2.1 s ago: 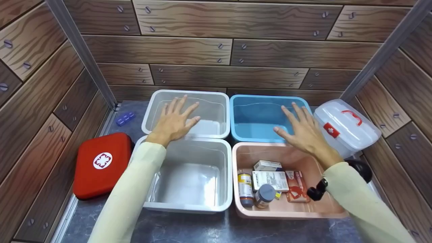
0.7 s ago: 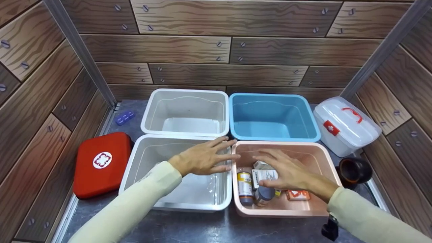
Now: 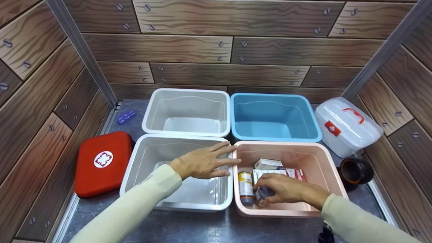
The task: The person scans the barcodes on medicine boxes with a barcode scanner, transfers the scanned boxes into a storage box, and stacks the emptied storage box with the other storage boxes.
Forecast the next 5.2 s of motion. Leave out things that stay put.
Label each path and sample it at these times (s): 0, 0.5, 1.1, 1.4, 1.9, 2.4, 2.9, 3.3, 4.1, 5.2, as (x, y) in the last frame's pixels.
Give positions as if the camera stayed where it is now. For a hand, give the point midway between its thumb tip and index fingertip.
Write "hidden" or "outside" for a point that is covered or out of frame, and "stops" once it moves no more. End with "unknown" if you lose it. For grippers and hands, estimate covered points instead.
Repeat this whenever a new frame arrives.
medicine bottle with gray cap and white-yellow label: (265, 196) (266, 194) (281, 172) (293, 157) (308, 151) (313, 149) (317, 149) (323, 148) (361, 164) (355, 160)
right hand: (263, 196) (269, 193) (288, 172) (302, 159) (318, 149) (324, 152) (328, 153) (334, 154) (373, 167) (367, 163)

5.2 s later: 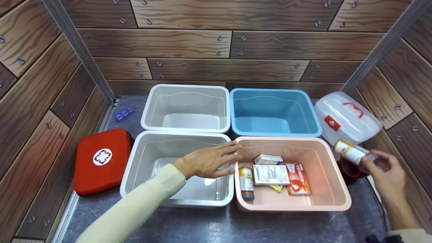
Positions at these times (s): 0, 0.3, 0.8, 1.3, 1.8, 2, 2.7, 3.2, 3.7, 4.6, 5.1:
medicine bottle with gray cap and white-yellow label: (355, 155) (344, 132) (311, 113) (275, 114) (261, 124) stops
right hand: (367, 157) (358, 136) (323, 114) (284, 114) (269, 120) (271, 117) (272, 125) (271, 154) (266, 170) (269, 180) (274, 180)

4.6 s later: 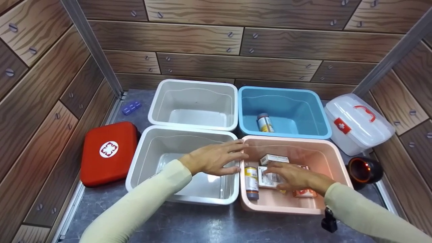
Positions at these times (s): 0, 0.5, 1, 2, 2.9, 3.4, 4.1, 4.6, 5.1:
flat white medicine box with dark print: (273, 178) (275, 180) (274, 172) (279, 156) (287, 158) (291, 156) (299, 149) (304, 153) (320, 143)
right hand: (274, 181) (279, 181) (283, 174) (289, 160) (295, 158) (299, 154) (307, 151) (309, 149) (329, 141)

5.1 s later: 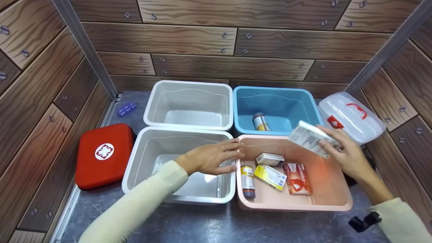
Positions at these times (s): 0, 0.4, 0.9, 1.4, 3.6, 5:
flat white medicine box with dark print: (313, 140) (341, 137) (363, 147) (351, 163) (348, 126) (217, 102)
right hand: (322, 138) (350, 139) (374, 152) (359, 169) (356, 135) (231, 108)

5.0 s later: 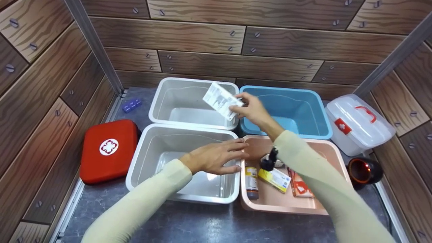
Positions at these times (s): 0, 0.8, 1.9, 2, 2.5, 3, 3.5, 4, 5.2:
flat white medicine box with dark print: (223, 101) (209, 104) (200, 121) stops
medicine bottle with gray cap and white-yellow label: (252, 182) (252, 182) (252, 182) (252, 182) (252, 182) (252, 182) (251, 181) (261, 174) (282, 156)
right hand: (237, 108) (223, 113) (264, 143) (267, 151) (259, 184) (257, 187) (254, 192) (270, 187) (292, 159)

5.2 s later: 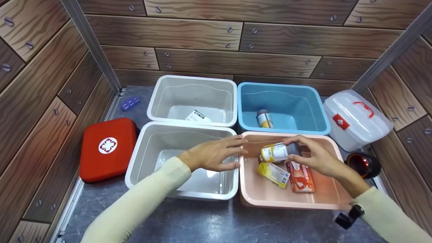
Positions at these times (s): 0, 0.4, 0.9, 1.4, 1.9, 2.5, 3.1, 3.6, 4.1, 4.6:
medicine bottle with gray cap and white-yellow label: (280, 152) (295, 151) (312, 148) (352, 151) (367, 165) (359, 179) (366, 167) (359, 127) (323, 101) (300, 108)
right hand: (290, 154) (303, 153) (323, 151) (365, 155) (380, 168) (368, 181) (376, 170) (370, 131) (333, 102) (307, 106)

